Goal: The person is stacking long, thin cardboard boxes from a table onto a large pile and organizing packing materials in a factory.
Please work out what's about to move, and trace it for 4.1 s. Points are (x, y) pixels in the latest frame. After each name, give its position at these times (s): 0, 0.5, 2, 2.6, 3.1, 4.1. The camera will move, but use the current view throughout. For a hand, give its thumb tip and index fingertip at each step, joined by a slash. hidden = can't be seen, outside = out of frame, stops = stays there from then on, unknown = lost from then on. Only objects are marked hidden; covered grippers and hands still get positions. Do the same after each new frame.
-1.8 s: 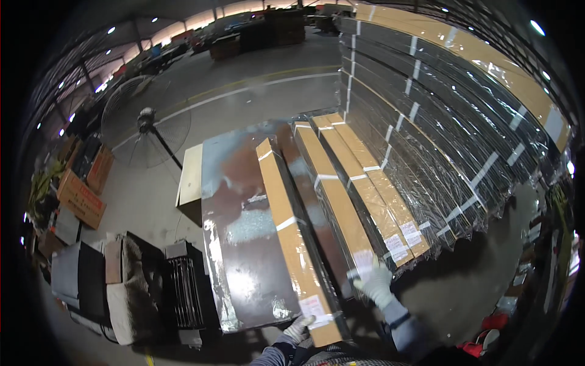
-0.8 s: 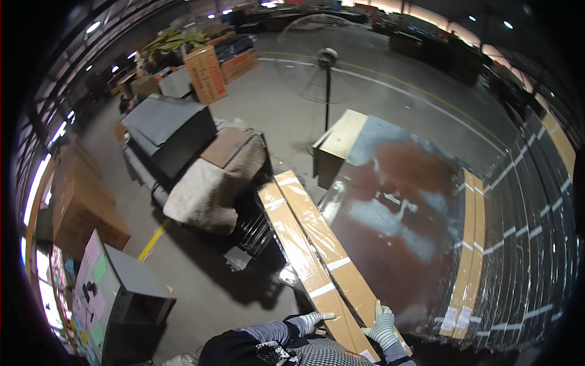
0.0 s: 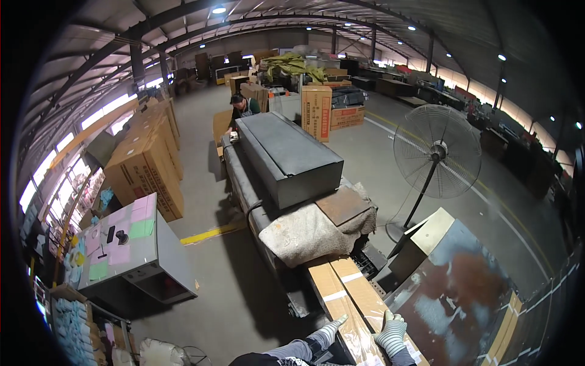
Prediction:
left hand: (350, 316)/(330, 312) (349, 312)/(332, 308) (466, 315)/(464, 313) unknown
right hand: (373, 337)/(389, 312) (376, 328)/(390, 307) outside unknown

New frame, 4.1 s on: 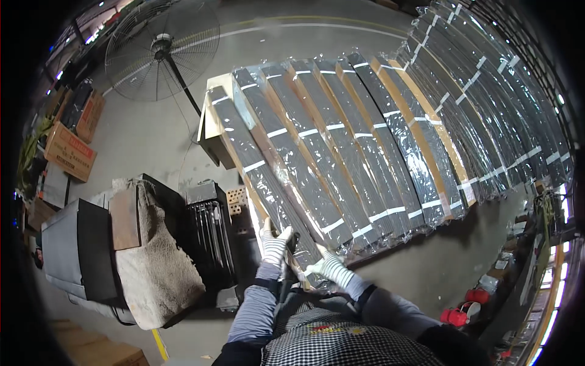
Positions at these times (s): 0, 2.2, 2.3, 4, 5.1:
long wrapped cardboard box: (261, 183) (267, 272) (270, 269) (240, 246) hidden
long wrapped cardboard box: (291, 157) (281, 251) (284, 249) (242, 213) hidden
long wrapped cardboard box: (317, 151) (317, 151) (317, 151) (317, 151) (306, 187)
left hand: (292, 226)/(274, 215) (299, 289)/(286, 287) (295, 289)/(282, 288) (196, 268)/(205, 263) (323, 278)/(322, 277)
right hand: (314, 265)/(322, 245) (355, 295)/(351, 265) (352, 294)/(347, 264) (228, 250)/(213, 229) (357, 244)/(366, 224)

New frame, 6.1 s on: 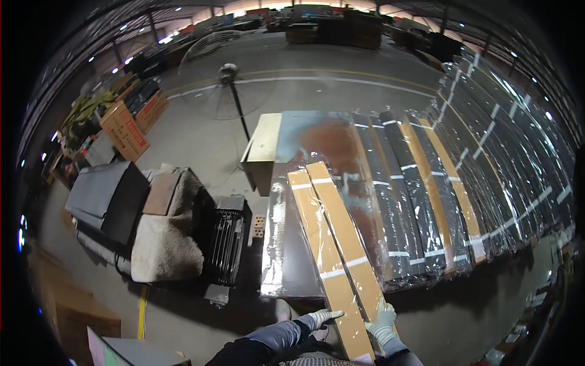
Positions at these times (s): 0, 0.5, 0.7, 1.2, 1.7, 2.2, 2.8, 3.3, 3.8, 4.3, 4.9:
long wrapped cardboard box: (325, 256) (247, 289) (240, 287) (227, 269) (223, 271) (222, 252) (201, 239) hidden hidden hidden hidden
long wrapped cardboard box: (347, 240) (268, 268) (258, 263) (236, 241) (231, 245) (237, 223) (219, 235) hidden hidden hidden hidden
long wrapped cardboard box: (383, 197) (383, 197) (383, 197) (383, 197) (383, 197) (383, 197) (377, 191) (348, 213) (341, 219) (341, 229) (276, 269)
long wrapped cardboard box: (402, 194) (402, 194) (402, 194) (402, 194) (402, 194) (402, 194) (402, 194) (402, 187) (401, 188) (366, 217) (297, 251)
left hand: (341, 308)/(339, 304) (288, 309)/(288, 309) (252, 289)/(248, 297) (232, 272)/(238, 278) (225, 268)/(225, 273) (192, 257)/(203, 259) (278, 285)/(286, 289) (344, 303)/(343, 303) (339, 303)/(339, 302) (352, 299)/(350, 300) (321, 302)/(323, 305)
right hand: (360, 323)/(381, 298) (337, 323)/(337, 291) (305, 298)/(300, 269) (264, 272)/(255, 246) (249, 269)/(247, 240) (217, 234)/(215, 218) (371, 273)/(388, 254) (394, 271)/(411, 252) (394, 264)/(418, 251) (367, 301)/(392, 280) (363, 325)/(370, 292)

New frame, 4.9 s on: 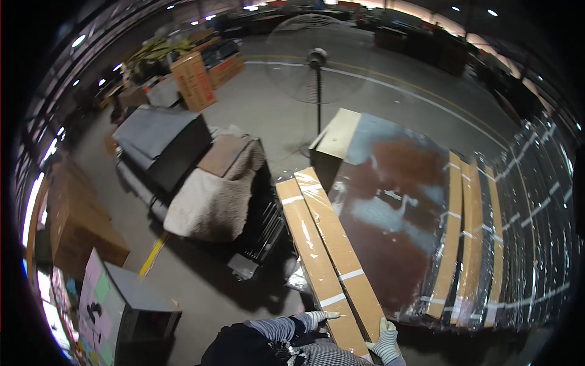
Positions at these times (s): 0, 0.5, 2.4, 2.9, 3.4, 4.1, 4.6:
long wrapped cardboard box: (316, 265) (270, 253) (275, 212) hidden hidden hidden hidden
long wrapped cardboard box: (343, 256) (295, 233) (295, 214) hidden hidden hidden hidden
long wrapped cardboard box: (450, 238) (450, 238) (448, 239) (420, 260) (412, 262) (376, 265) (305, 275)
long wrapped cardboard box: (486, 238) (486, 238) (486, 238) (492, 259) (435, 269) (402, 262) (324, 259)
left hand: (342, 311)/(341, 314) (291, 260)/(284, 262) (354, 299)/(352, 308) (390, 331)/(387, 331) (383, 344)/(376, 338) (376, 313)/(375, 320) (324, 300)/(324, 301)
right hand: (366, 345)/(387, 318) (330, 280)/(336, 249) (410, 313)/(433, 303) (461, 315)/(483, 311) (406, 347)/(424, 336) (387, 348)/(414, 327) (362, 312)/(370, 281)

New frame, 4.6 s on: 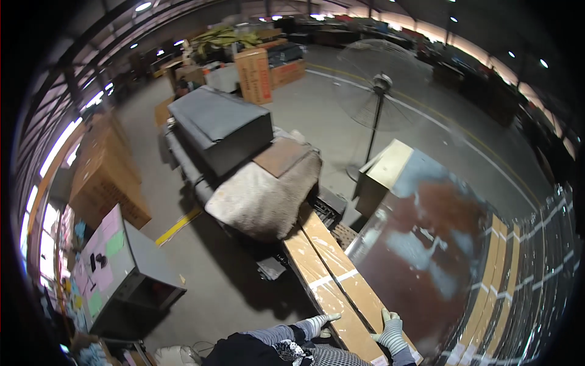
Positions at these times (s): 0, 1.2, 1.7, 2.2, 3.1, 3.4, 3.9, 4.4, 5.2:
long wrapped cardboard box: (326, 290) (311, 251) (305, 259) (327, 237) hidden hidden hidden hidden hidden
long wrapped cardboard box: (349, 279) (332, 235) (331, 240) (342, 214) hidden hidden hidden hidden hidden
long wrapped cardboard box: (483, 293) (483, 293) (483, 293) (483, 293) (482, 283) (461, 263) (437, 299) (405, 309) (325, 293)
long wrapped cardboard box: (507, 295) (507, 295) (507, 295) (507, 295) (506, 311) (506, 307) (451, 307) (424, 311) (351, 280)
left hand: (339, 317)/(337, 319) (318, 258)/(301, 266) (290, 250)/(295, 249) (344, 269)/(347, 274) (437, 336)/(447, 322) (417, 303)/(420, 272) (357, 362)/(365, 338) (376, 355)/(373, 351) (323, 297)/(324, 301)
right hand: (370, 337)/(386, 310) (349, 273)/(355, 245) (329, 254)/(332, 234) (408, 311)/(419, 306) outside outside/(491, 363) outside (379, 365)/(411, 361) (359, 326)/(372, 299)

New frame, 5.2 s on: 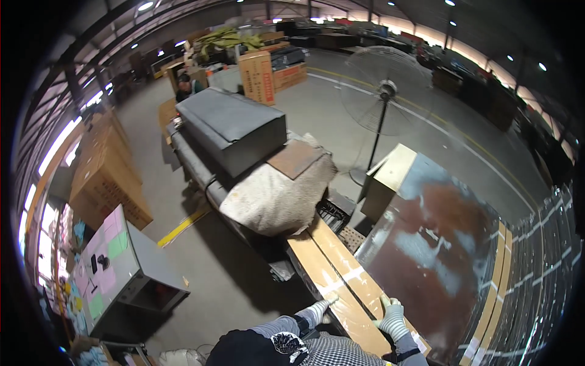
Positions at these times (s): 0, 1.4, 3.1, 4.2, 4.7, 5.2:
long wrapped cardboard box: (334, 293) (300, 247) hidden hidden hidden hidden
long wrapped cardboard box: (356, 279) (326, 235) hidden hidden hidden hidden
long wrapped cardboard box: hidden hidden hidden (503, 280) (398, 250) (372, 239)
left hand: (331, 296)/(331, 301) (306, 252)/(295, 263) unknown
right hand: (368, 323)/(380, 296) (348, 268)/(354, 243) unknown

